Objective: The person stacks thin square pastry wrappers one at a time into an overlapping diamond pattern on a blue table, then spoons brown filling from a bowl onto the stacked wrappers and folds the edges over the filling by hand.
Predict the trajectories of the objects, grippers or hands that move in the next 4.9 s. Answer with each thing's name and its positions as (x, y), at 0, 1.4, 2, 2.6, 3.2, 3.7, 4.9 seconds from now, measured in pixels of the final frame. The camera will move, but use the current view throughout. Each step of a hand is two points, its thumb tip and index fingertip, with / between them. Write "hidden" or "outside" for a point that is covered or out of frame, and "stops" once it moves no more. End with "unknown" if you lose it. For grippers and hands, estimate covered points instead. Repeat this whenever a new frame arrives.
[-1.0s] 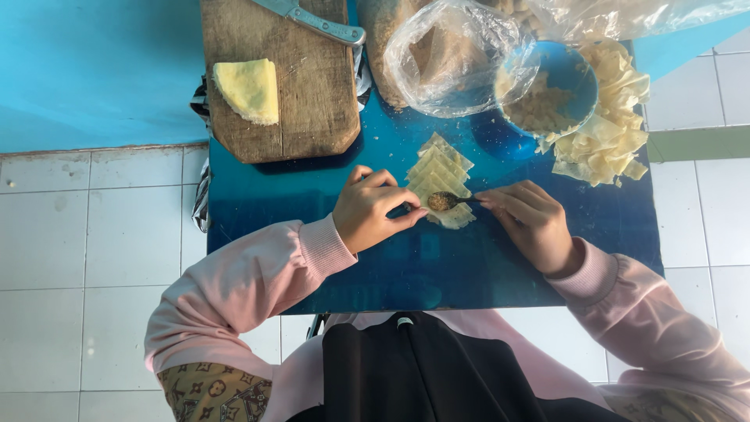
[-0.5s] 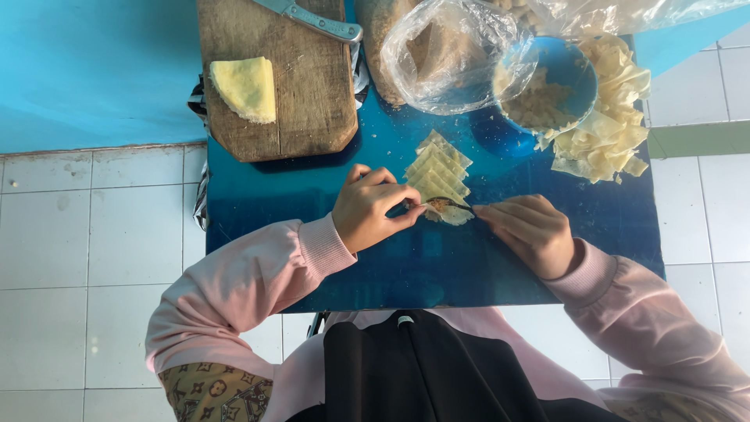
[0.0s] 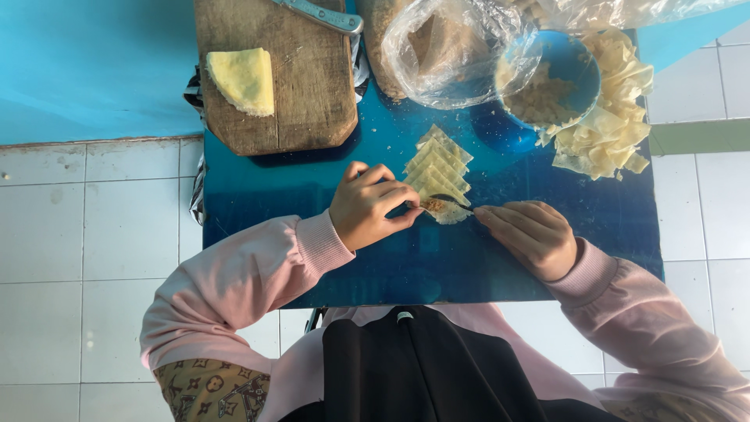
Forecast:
small dark spoon: (449, 199) (427, 69) stops
left hand: (419, 208)/(408, 206) (421, 210)/(411, 203) (429, 211)/(430, 199) (430, 216)/(428, 206) (427, 219)/(429, 208) (426, 217)/(429, 210) (424, 218)/(431, 204)
right hand: (491, 229)/(481, 213) (466, 96)/(448, 73) (478, 221)/(470, 206) (469, 221)/(468, 204) (450, 217)/(449, 195) (456, 214)/(451, 201) (467, 223)/(448, 208)

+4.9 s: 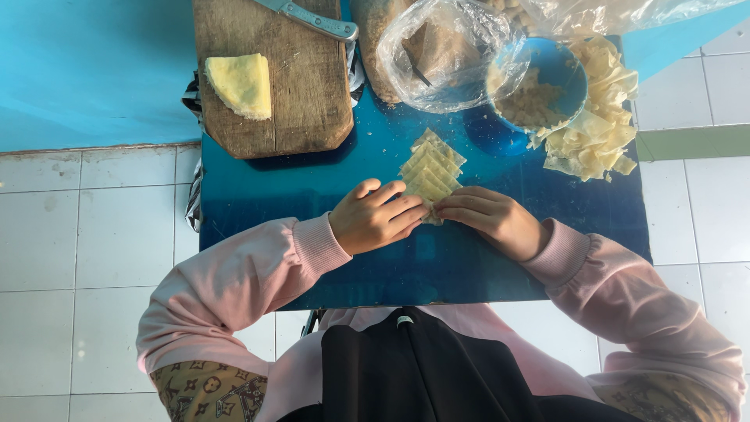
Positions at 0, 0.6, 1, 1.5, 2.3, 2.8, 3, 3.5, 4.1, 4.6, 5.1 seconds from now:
left hand: (417, 221)/(424, 206) (418, 227)/(420, 211) (424, 216)/(420, 212) (420, 206)/(420, 200) (415, 210)/(419, 204) (419, 209)/(414, 203) (419, 209)/(410, 201) (422, 205)/(405, 200) (421, 207)/(402, 203) (417, 201)/(411, 197) (415, 205)/(411, 197)
right hand: (460, 225)/(441, 210) (455, 231)/(441, 218) (448, 215)/(446, 205) (446, 210)/(442, 202) (453, 219)/(442, 205) (439, 221)/(437, 206) (439, 213)/(437, 204) (441, 198)/(439, 192) (439, 200)/(433, 195) (439, 197)/(436, 189) (439, 209)/(440, 194)

